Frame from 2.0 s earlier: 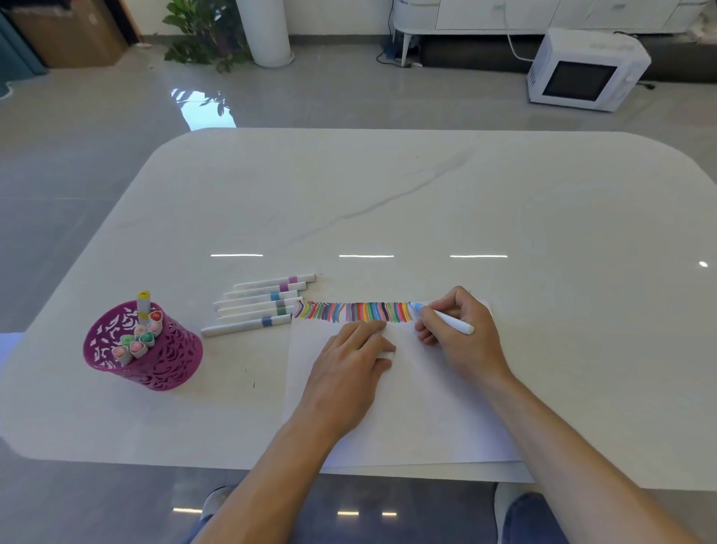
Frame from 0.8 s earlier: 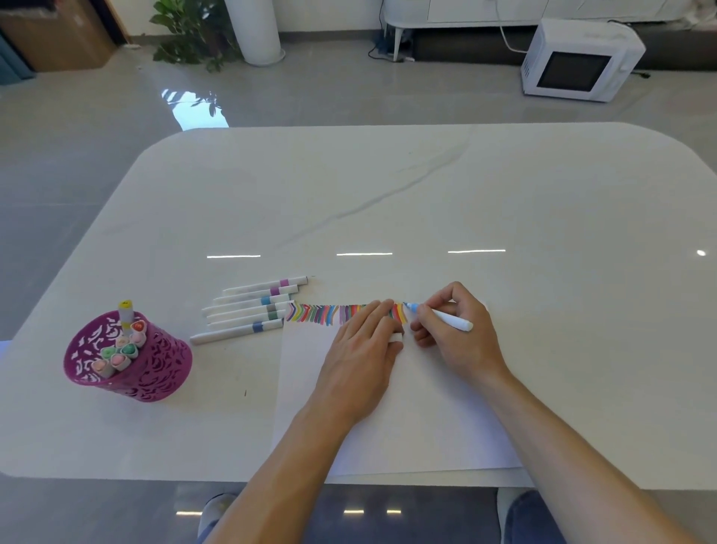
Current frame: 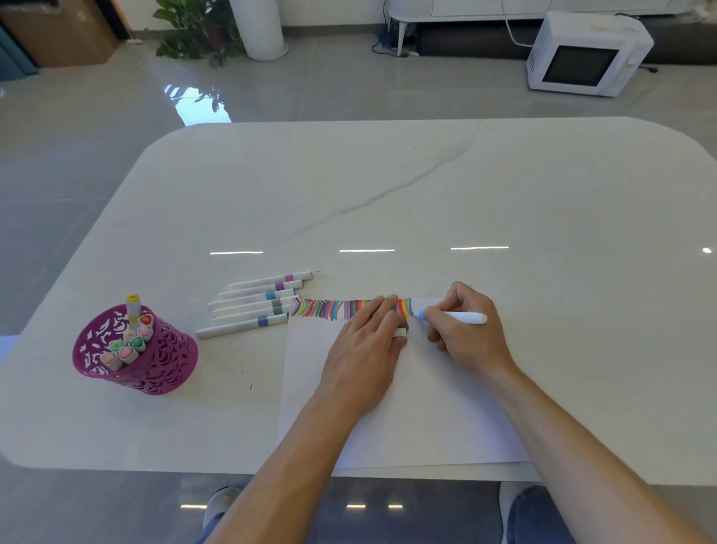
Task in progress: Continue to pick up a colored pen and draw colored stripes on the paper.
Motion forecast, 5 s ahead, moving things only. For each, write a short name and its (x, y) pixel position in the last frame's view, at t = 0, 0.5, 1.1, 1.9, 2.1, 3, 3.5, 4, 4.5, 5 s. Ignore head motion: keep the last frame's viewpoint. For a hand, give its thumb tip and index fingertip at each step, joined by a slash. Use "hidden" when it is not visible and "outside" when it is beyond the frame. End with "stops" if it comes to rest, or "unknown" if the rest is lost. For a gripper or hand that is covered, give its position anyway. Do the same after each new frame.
white marker with light blue band: (450, 316) (457, 314) (445, 322) (406, 337) (391, 335) (71, 307) (117, 342) hidden hidden hidden
white marker with dark blue band: (242, 325) (242, 325) (242, 325) (242, 325) (242, 325) (242, 325) (242, 325) (242, 325) (275, 332) (308, 313)
left hand: (399, 331)/(401, 323) (396, 333)/(397, 324) (367, 354)/(368, 339) (356, 351)/(371, 348) (343, 348)/(353, 341) (68, 308)/(64, 279) (132, 317)/(137, 306) (222, 320)/(232, 299) (267, 334)/(267, 327) (306, 323)/(308, 306)
right hand: (430, 315)/(446, 319) (434, 308)/(441, 308) (421, 315)/(417, 325) (389, 335)/(382, 341) (375, 336)/(363, 339) (366, 367)/(366, 362) (367, 369)/(367, 364) (378, 360)/(377, 353) (399, 357)/(401, 356) (393, 359)/(393, 359)

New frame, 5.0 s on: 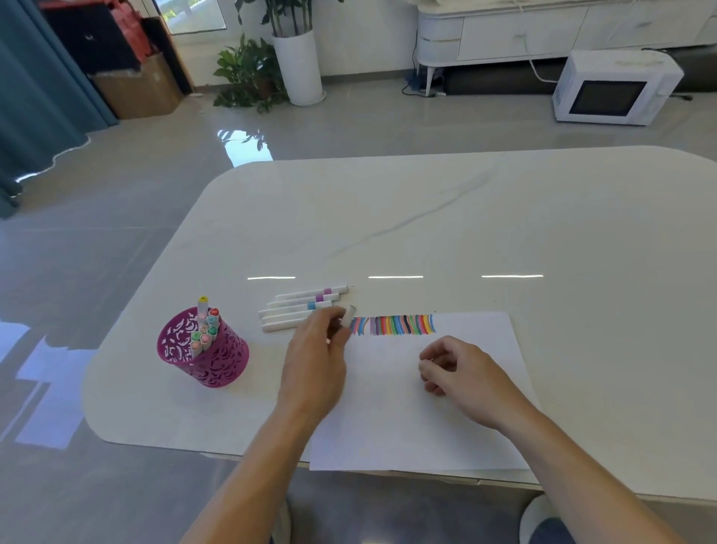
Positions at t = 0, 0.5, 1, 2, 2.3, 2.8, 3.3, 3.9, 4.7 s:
white marker with dark blue band: (345, 319) (432, 327) (451, 351) (454, 321) (460, 332) (473, 324) (468, 325) (473, 328) (483, 307)
left hand: (343, 327)/(346, 312) (425, 324)/(428, 305) (426, 352)/(440, 347) (401, 335)/(411, 328) (413, 346)/(420, 341) (415, 345)/(421, 335) (416, 345)/(421, 331) (416, 345)/(421, 331) (407, 332)/(413, 322)
right hand: (421, 363)/(421, 363) (432, 341)/(430, 342) (435, 353)/(446, 364) (464, 325)/(450, 337) (469, 322)/(443, 312) (454, 320)/(459, 321) (450, 319)/(455, 323) (451, 326)/(465, 333) (463, 305)/(465, 307)

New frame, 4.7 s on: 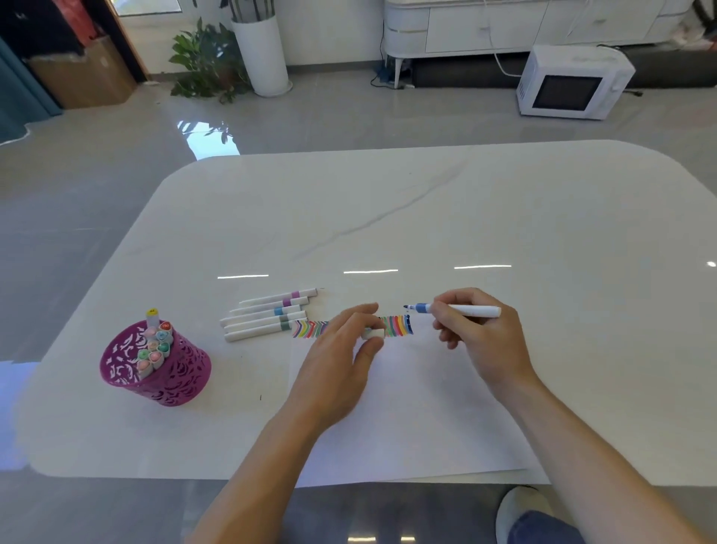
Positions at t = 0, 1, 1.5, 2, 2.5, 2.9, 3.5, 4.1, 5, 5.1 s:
white marker with dark blue band: (454, 310) (422, 319) (412, 322) (354, 327) (133, 303) (134, 324) hidden hidden hidden hidden
white marker with green band: (260, 331) (260, 331) (260, 331) (260, 331) (260, 331) (260, 331) (260, 331) (271, 330) (284, 307) (294, 300)
left hand: (378, 336)/(384, 326) (376, 340)/(382, 330) (366, 340)/(373, 328) (332, 327)/(329, 318) (110, 293)/(95, 271) (131, 321)/(139, 307) (132, 325)/(142, 324) (260, 338)/(269, 317) (270, 317)/(273, 318) (288, 313)/(294, 300)
right hand: (434, 307)/(436, 308) (414, 312)/(412, 323) (407, 313)/(402, 325) (394, 334)/(392, 347) (376, 365)/(377, 374) (376, 362)/(376, 372) (375, 362)/(376, 371) (379, 362)/(378, 372) stops

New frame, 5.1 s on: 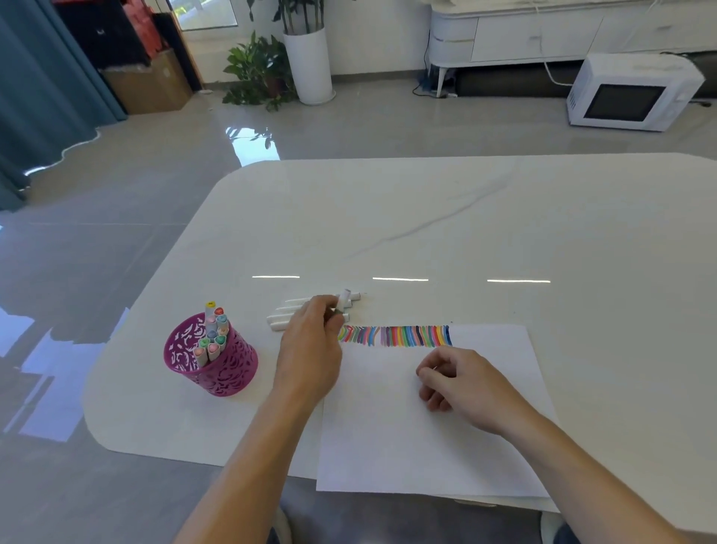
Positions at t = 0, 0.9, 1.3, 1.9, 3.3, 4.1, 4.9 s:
white marker with green band: (341, 303) (463, 366) (474, 364) (495, 332) (492, 350) (500, 354) (506, 314)
left hand: (336, 315)/(342, 303) (441, 356)/(451, 356) (435, 357)/(457, 360) (449, 363)/(452, 360) (448, 371)/(454, 363) (446, 370)/(454, 362) (425, 334)/(435, 323)
right hand: (426, 372)/(423, 380) (452, 363)/(469, 374) (458, 358)/(493, 380) (497, 334)/(474, 315) (471, 343)/(479, 350) (472, 348)/(493, 357) (502, 304)/(490, 316)

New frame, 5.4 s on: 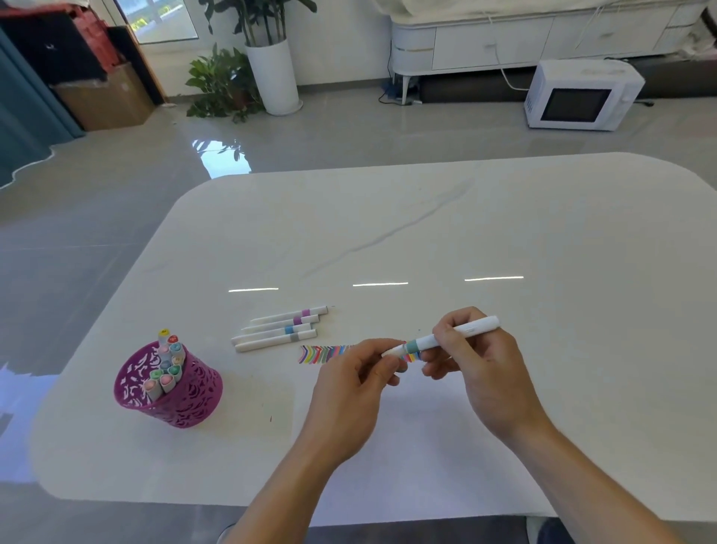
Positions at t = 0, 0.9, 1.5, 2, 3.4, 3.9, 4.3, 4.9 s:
white marker with green band: (444, 337) (429, 345) (244, 341) (136, 342) hidden hidden hidden hidden
white marker with gray band: (276, 340) (276, 340) (276, 340) (276, 340) (276, 340) (299, 340) (284, 338) (377, 344)
left hand: (390, 355)/(407, 345) (382, 365)/(397, 381) (231, 332)/(237, 320) (134, 342)/(122, 310) (257, 344)/(262, 332) (282, 356)/(285, 342) (274, 342)/(270, 350) (384, 355)/(386, 322)
right hand: (440, 325)/(437, 339) (416, 338)/(410, 358) (385, 398)/(388, 396) (374, 408)/(377, 399) (375, 406)/(374, 397) (393, 392)/(392, 386) (394, 394)/(393, 387) (390, 367)/(389, 376)

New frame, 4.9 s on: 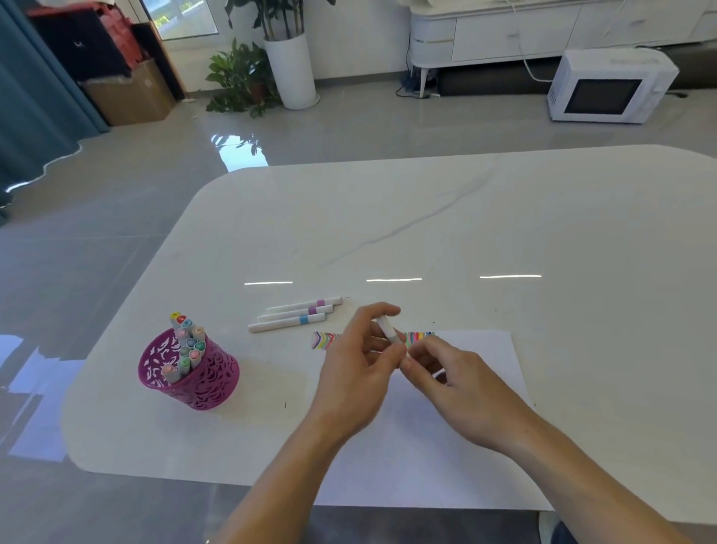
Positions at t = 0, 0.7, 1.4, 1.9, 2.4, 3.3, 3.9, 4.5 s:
white marker with gray band: (391, 333) (458, 374) (470, 359) (475, 360) (483, 344) (474, 347) (483, 349) (492, 331)
left hand: (398, 345)/(401, 312) (438, 367)/(443, 367) (409, 350)/(419, 353) (430, 365)/(434, 358) (424, 367)/(432, 361) (425, 367)/(432, 361) (423, 365)/(432, 358) (425, 360)/(432, 348)
right hand: (404, 356)/(403, 366) (444, 376)/(456, 390) (449, 351)/(487, 379) (481, 334)/(452, 336) (455, 334)/(456, 330) (450, 335)/(464, 344) (452, 345)/(476, 351) (463, 325)/(472, 323)

